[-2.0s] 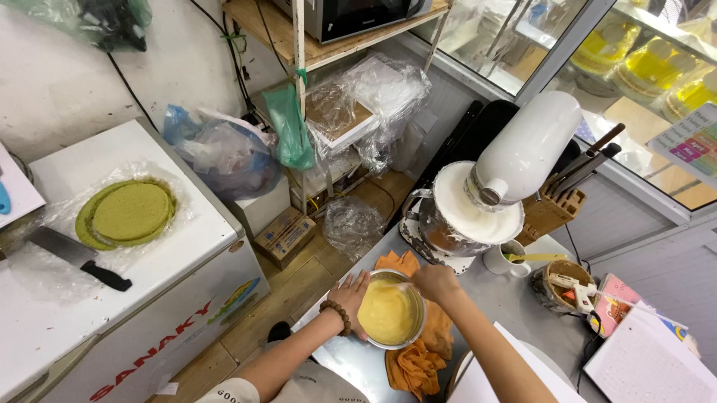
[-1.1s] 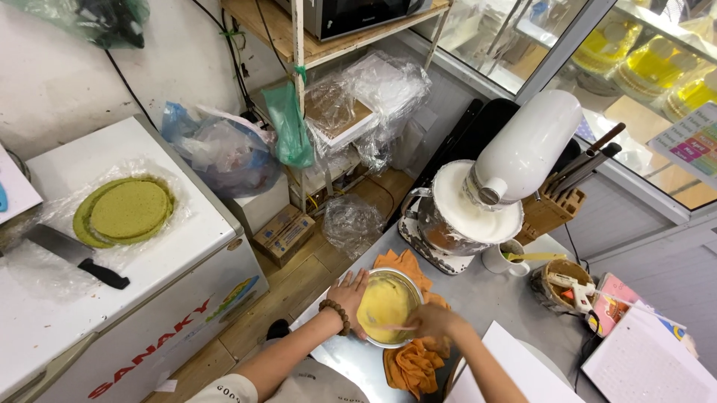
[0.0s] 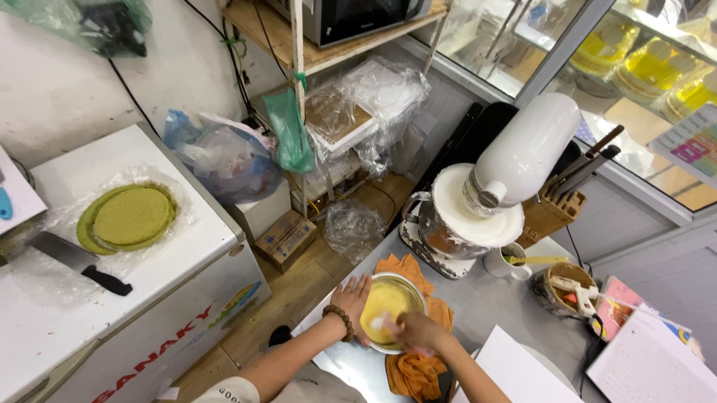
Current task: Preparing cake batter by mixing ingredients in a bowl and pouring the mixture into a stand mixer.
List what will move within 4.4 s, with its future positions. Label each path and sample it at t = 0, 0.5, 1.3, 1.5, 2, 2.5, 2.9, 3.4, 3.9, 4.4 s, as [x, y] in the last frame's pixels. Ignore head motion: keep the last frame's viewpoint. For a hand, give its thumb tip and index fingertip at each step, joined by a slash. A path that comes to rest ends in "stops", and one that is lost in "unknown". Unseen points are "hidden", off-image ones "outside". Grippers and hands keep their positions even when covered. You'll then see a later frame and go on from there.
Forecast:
pink spatula: [388, 325] [411, 316] [411, 318] [411, 318] [400, 308] [399, 311] [403, 325] [405, 309] [387, 304] [410, 294]
right hand: [395, 334]/[398, 331] [412, 322]/[422, 312] unknown

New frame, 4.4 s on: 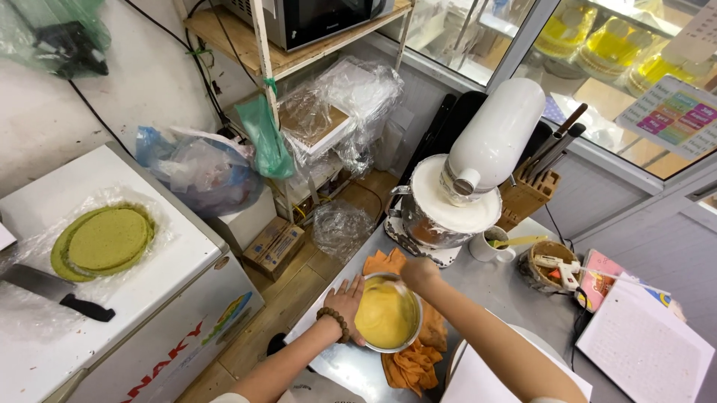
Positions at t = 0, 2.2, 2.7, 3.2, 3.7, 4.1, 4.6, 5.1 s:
pink spatula: [402, 285] [501, 317] [503, 219] [499, 232] [489, 260] [422, 302] [419, 304] [402, 326]
right hand: [409, 281]/[411, 280] [540, 346]/[535, 326] [541, 232]/[529, 221] [518, 252]/[511, 238] [515, 301]/[501, 275] [439, 308]/[433, 299] [431, 324]/[432, 309] [415, 321]/[426, 316]

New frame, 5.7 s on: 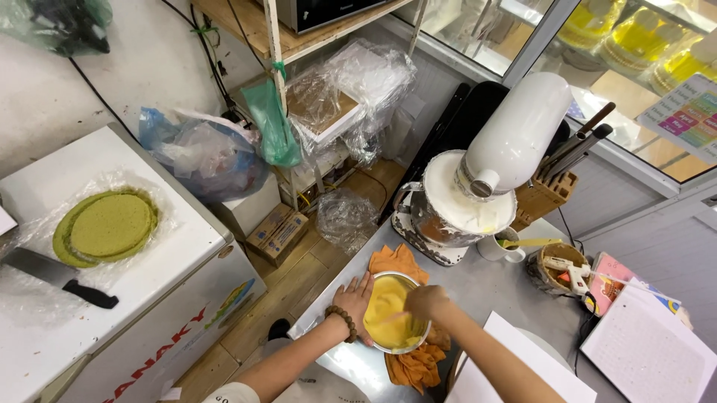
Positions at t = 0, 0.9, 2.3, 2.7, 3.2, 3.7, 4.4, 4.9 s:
pink spatula: [395, 317] [400, 275] [402, 294] [402, 295] [393, 296] [387, 311] [396, 279] [422, 298]
right hand: [410, 312]/[417, 299] [417, 290]/[412, 281] [418, 305]/[417, 299] [411, 299]/[411, 292] [416, 300]/[419, 292] [406, 305]/[408, 300] [414, 287]/[416, 280] [419, 303]/[436, 305]

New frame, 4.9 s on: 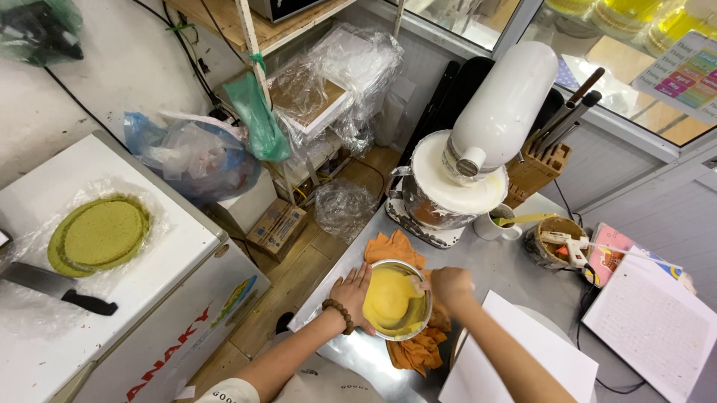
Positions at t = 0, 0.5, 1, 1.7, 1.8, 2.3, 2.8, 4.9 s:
pink spatula: [423, 285] [413, 289] [400, 263] [415, 301] [402, 287] [415, 289] [394, 289] [396, 352]
right hand: [421, 290]/[437, 291] [412, 291]/[418, 278] [420, 275]/[418, 270] [411, 299]/[428, 290] [417, 295]/[424, 289] [423, 289]/[431, 284] [416, 299]/[415, 294] [392, 387]/[397, 374]

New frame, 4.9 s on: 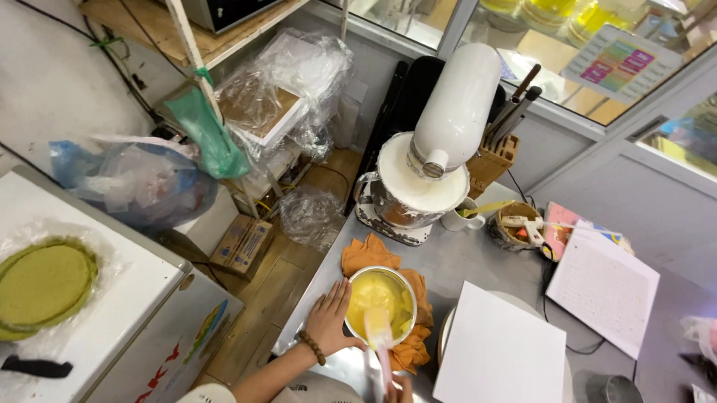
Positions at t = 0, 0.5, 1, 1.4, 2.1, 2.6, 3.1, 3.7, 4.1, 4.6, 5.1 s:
pink spatula: [383, 354] [397, 313] [413, 265] [428, 220] [428, 234] [422, 206] [423, 225] [422, 224] [453, 258] [439, 292] [419, 306]
left hand: [366, 351]/[346, 283] [352, 334]/[348, 287] [306, 337]/[321, 316] [318, 335]/[323, 316] [320, 335]/[327, 318] [321, 331]/[328, 317] [323, 329]/[328, 315] [320, 326]/[328, 314] [305, 347]/[325, 311] [299, 348]/[322, 303] [350, 355]/[367, 282]

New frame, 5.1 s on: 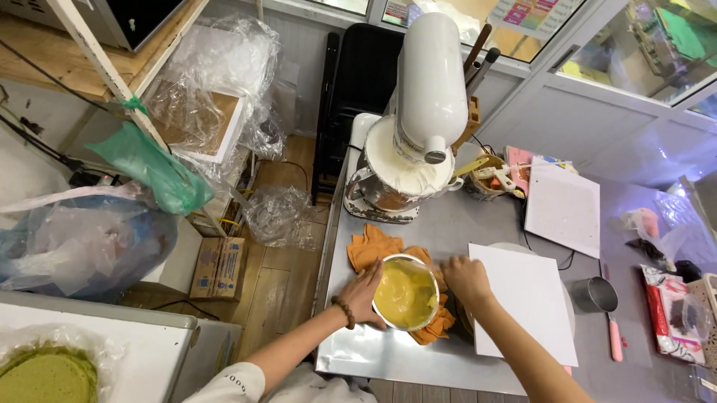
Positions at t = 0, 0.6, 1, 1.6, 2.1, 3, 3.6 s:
pink spatula: [431, 268] [424, 282] [401, 294] [413, 288] [411, 300] [402, 300] [423, 270]
right hand: [455, 279]/[450, 273] [435, 293]/[427, 287] [421, 290]/[418, 290] [416, 282]/[414, 278] [421, 307]/[419, 320] [408, 293]/[419, 292] [432, 278]/[437, 273]

